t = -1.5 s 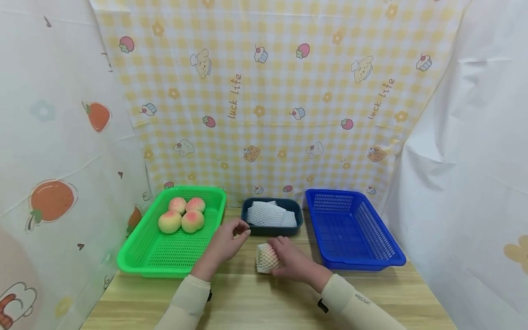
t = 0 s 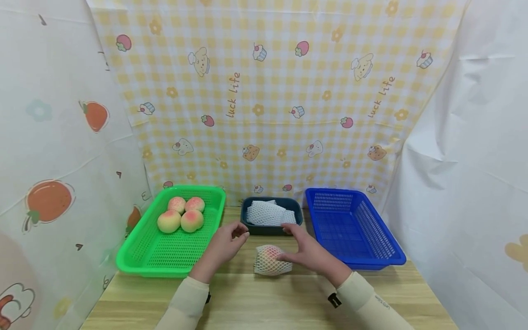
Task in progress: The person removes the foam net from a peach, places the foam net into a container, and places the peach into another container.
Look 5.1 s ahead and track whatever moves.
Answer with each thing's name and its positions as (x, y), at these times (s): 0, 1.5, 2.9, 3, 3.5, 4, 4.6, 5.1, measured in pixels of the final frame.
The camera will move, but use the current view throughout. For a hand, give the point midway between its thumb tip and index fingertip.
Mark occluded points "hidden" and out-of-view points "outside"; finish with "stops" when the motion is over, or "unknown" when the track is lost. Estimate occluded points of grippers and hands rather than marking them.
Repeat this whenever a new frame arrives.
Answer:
yellow-pink peach: (271, 259) (275, 245) (274, 242) (273, 242) (269, 242) (265, 242) (260, 241) (259, 241)
white foam net: (270, 259) (273, 245) (275, 241) stops
left hand: (245, 234) (246, 237) (264, 243) (264, 243) (265, 244) (262, 243) stops
right hand: (277, 241) (270, 247) (268, 245) (267, 245) (265, 247) (266, 246) (270, 246) (273, 248)

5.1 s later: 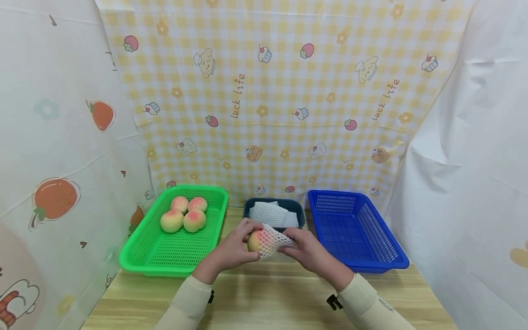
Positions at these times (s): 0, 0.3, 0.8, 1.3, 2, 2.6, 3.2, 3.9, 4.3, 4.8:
yellow-pink peach: (262, 242) (261, 243) (260, 242) (260, 243) (256, 243) stops
white foam net: (276, 241) (277, 243) (280, 231) (279, 201) (275, 192) (277, 205) (277, 208) (276, 210) (276, 208) (280, 207)
right hand: (275, 249) (278, 251) (284, 236) (286, 209) (283, 194) (274, 215) (276, 211) (275, 217) (276, 213) (280, 205)

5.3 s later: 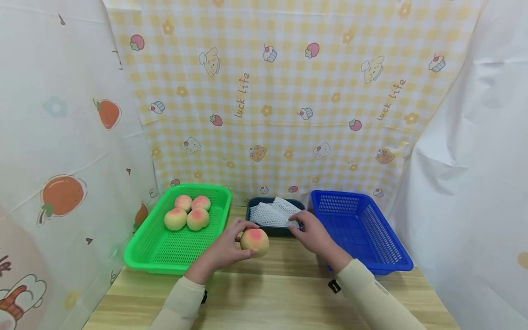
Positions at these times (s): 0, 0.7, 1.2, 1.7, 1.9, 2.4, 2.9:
yellow-pink peach: (254, 241) (254, 242) (232, 232) (202, 221) (194, 217) (174, 216) (172, 222)
left hand: (256, 242) (255, 244) (232, 234) (199, 219) (188, 215) (172, 212) (168, 221)
right hand: (286, 225) (286, 243) (287, 247) (287, 249) (289, 250) stops

